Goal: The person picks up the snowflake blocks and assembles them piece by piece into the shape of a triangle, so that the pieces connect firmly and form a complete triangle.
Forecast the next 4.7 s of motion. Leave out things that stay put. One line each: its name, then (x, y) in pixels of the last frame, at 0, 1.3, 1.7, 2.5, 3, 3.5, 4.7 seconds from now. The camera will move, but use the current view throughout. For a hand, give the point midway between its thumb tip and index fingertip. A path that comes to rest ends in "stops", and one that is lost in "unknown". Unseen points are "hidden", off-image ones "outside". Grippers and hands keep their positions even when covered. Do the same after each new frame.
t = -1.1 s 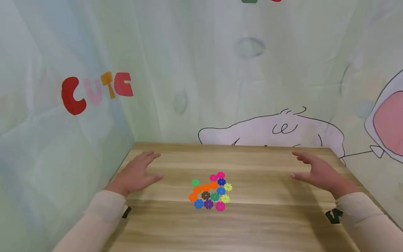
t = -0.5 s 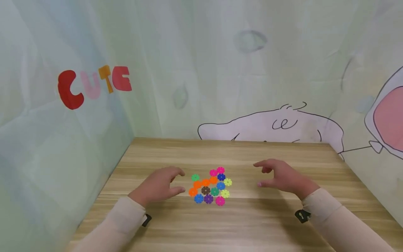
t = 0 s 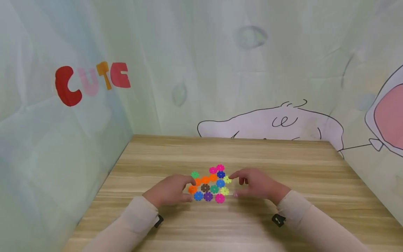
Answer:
blue snowflake block: (198, 196) (199, 196) (199, 197) (203, 188) (203, 174) (207, 177) (208, 177)
pink snowflake block: (220, 198) (219, 198) (219, 197) (220, 191) (221, 179) stops
left hand: (187, 192) (191, 194) (190, 195) (195, 187) (194, 175) (198, 177) (200, 179)
right hand: (223, 186) (212, 198) (212, 197) (210, 190) (212, 179) (212, 175) (210, 178)

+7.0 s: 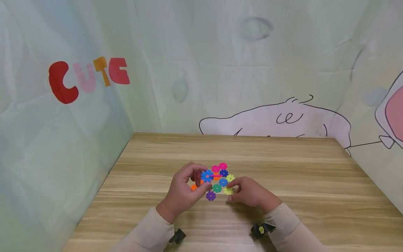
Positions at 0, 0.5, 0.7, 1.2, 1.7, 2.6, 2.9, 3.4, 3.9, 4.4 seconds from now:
yellow snowflake block: (228, 190) (230, 195) (231, 198) (229, 199) (226, 173) (226, 174) (226, 174) stops
right hand: (219, 193) (222, 196) (225, 197) (224, 197) (218, 171) (218, 170) (218, 171) (218, 171) (217, 173) (217, 174)

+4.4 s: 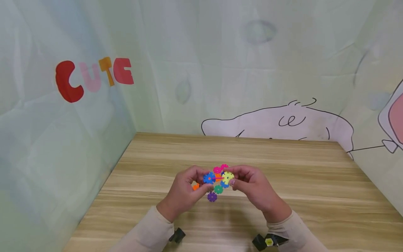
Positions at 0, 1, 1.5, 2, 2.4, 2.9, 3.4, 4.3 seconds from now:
blue snowflake block: (210, 178) (207, 175) (202, 174) (199, 175) (196, 179) (193, 177) stops
pink snowflake block: (219, 178) (216, 175) (212, 175) (207, 175) (204, 177) (201, 174) stops
yellow snowflake block: (228, 178) (225, 176) (221, 175) (216, 176) (213, 177) (210, 174) stops
purple snowflake block: (212, 197) (212, 197) (212, 197) (212, 197) (212, 197) (212, 197) (216, 200) (223, 204)
left hand: (204, 179) (202, 175) (197, 174) (202, 175) (207, 176) (203, 174) stops
right hand: (219, 175) (216, 173) (212, 172) (210, 173) (210, 171) (205, 194) (208, 203) (214, 205)

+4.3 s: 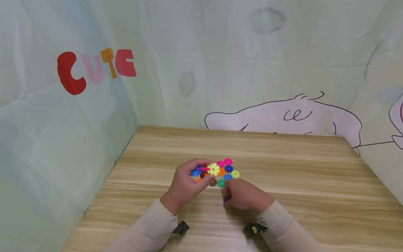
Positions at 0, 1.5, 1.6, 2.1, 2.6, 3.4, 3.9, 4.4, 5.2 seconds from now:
purple snowflake block: (227, 199) (223, 169) (223, 170) (222, 170) (222, 168) stops
yellow snowflake block: (236, 174) (236, 174) (236, 174) (236, 174) (236, 174) (237, 177) (239, 182) (237, 176) (230, 165)
right hand: (217, 200) (216, 169) (216, 170) (214, 170) (227, 159) (228, 180) (231, 183) (226, 176) (220, 164)

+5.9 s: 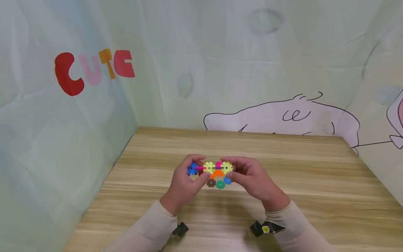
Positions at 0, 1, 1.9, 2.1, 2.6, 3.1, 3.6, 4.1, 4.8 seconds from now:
blue snowflake block: (192, 169) (194, 153) (198, 155) (198, 156) (199, 156) (201, 158) (211, 163) (214, 164) (215, 166)
pink snowflake block: (200, 168) (197, 161) (198, 163) (198, 163) (199, 163) (201, 165) (209, 170) (211, 172) (213, 173)
yellow snowflake block: (209, 167) (201, 169) (200, 173) (201, 174) (200, 174) (203, 177) (203, 178) (206, 178) (208, 179)
purple snowflake block: (218, 167) (201, 179) (196, 183) (196, 183) (196, 183) (198, 186) (204, 190) (205, 190) (207, 191)
yellow snowflake block: (227, 167) (203, 187) (196, 190) (196, 191) (197, 192) (198, 193) (203, 195) (205, 193) (207, 195)
blue snowflake block: (227, 180) (227, 180) (233, 187) (234, 187) (235, 186) (227, 170) (223, 166) (225, 167) (226, 169)
left hand: (201, 164) (190, 152) (193, 154) (193, 154) (192, 156) (196, 159) (204, 164) (205, 166) (208, 168)
right hand: (216, 166) (221, 168) (224, 187) (226, 187) (226, 187) (218, 170) stops

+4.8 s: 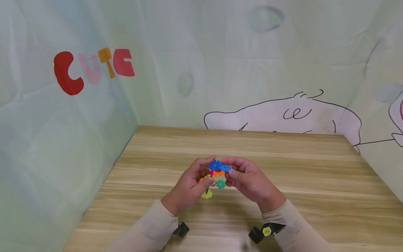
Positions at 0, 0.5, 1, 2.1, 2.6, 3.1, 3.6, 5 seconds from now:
blue snowflake block: (215, 165) (215, 163) (207, 158) (205, 157) (204, 156) (207, 159) (210, 161) (196, 165)
pink snowflake block: (213, 172) (212, 170) (206, 165) (205, 164) (203, 164) (206, 167) (208, 168) hidden
yellow snowflake block: (208, 178) (207, 176) (203, 173) (202, 172) (201, 172) (205, 176) (208, 178) (201, 182)
purple snowflake block: (207, 190) (206, 189) (203, 186) (201, 186) (201, 185) (202, 188) (205, 189) (198, 193)
yellow snowflake block: (207, 194) (205, 193) (202, 192) (201, 192) (201, 191) (202, 194) (205, 194) (199, 200)
blue snowflake block: (225, 168) (224, 166) (216, 160) (215, 159) (213, 158) (217, 161) (219, 163) (205, 164)
teal green snowflake block: (221, 184) (221, 184) (221, 184) (231, 192) (227, 172) (226, 165) (227, 165) (213, 164)
left hand: (208, 167) (207, 165) (201, 158) (200, 158) (198, 157) (200, 160) (202, 162) (193, 162)
right hand: (215, 167) (213, 164) (212, 178) (221, 194) (215, 173) (218, 162) (219, 162) (212, 173)

